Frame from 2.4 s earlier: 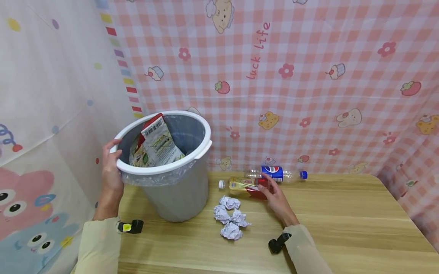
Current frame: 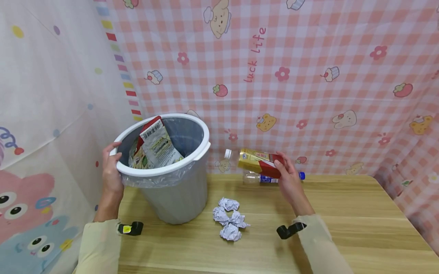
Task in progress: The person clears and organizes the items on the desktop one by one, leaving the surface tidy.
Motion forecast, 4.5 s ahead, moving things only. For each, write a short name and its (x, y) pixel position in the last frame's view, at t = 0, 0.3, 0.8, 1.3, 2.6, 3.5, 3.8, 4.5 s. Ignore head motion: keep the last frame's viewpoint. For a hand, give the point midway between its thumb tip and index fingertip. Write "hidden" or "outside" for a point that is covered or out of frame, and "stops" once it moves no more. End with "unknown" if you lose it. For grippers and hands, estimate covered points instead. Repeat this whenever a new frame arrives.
gold and red plastic bottle with white cap: (256, 161) (257, 153) (257, 145) (253, 137) (222, 120) (186, 111) (176, 114) (163, 119)
right hand: (273, 154) (275, 147) (276, 139) (273, 131) (245, 112) (210, 102) (198, 104) (179, 111)

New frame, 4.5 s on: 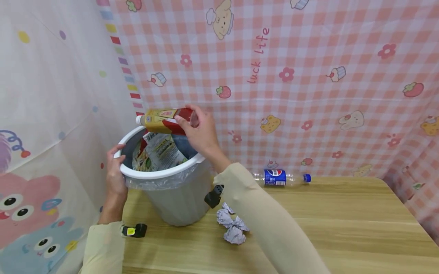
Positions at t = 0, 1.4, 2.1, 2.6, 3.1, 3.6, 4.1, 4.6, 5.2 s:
gold and red plastic bottle with white cap: (166, 121) (161, 142) (158, 148) (161, 162) stops
right hand: (182, 113) (173, 132) (170, 140) (170, 141) (171, 139) (171, 135) (177, 128) (187, 126) (214, 124)

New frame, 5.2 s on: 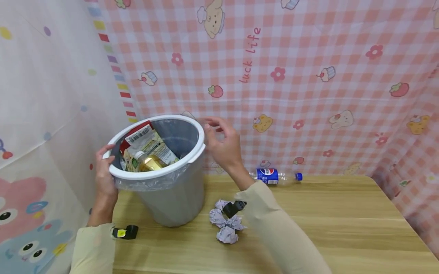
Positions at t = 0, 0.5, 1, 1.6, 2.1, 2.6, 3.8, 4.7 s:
right hand: (206, 124) (229, 125) (253, 131) (276, 138) (288, 146) (297, 153) (288, 171) (280, 178)

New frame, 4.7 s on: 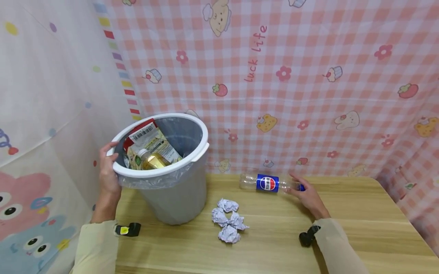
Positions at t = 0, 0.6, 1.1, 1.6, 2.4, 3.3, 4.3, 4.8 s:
clear Pepsi bottle with blue cap: (271, 183) (268, 182) (269, 182) (271, 183) (273, 176) (271, 155) (263, 135) (251, 126)
right hand: (283, 179) (281, 180) (283, 180) (285, 180) (289, 175) (287, 155) (282, 137) (272, 128)

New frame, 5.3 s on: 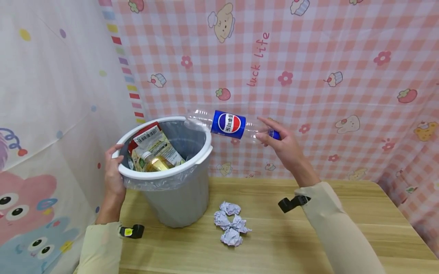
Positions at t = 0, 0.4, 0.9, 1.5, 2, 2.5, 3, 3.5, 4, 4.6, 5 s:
clear Pepsi bottle with blue cap: (233, 126) (217, 124) (198, 124) (188, 118) (180, 128) (174, 141) (171, 141) (174, 141) (181, 148) (179, 152) (178, 155)
right hand: (256, 126) (241, 124) (221, 121) (207, 117) (197, 124) (190, 131) (187, 131) (189, 127) (187, 126) (181, 135) (178, 135)

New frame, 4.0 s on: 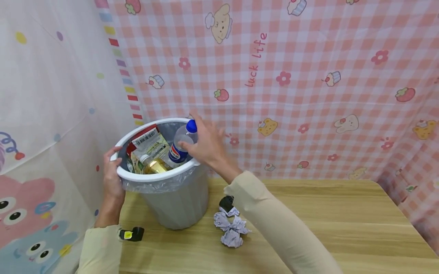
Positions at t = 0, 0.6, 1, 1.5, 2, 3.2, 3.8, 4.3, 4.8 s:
clear Pepsi bottle with blue cap: (180, 149) (178, 154) (177, 156) stops
right hand: (185, 127) (179, 136) (177, 137) (175, 140) (174, 143) (174, 143) (178, 142) (187, 140) (207, 135)

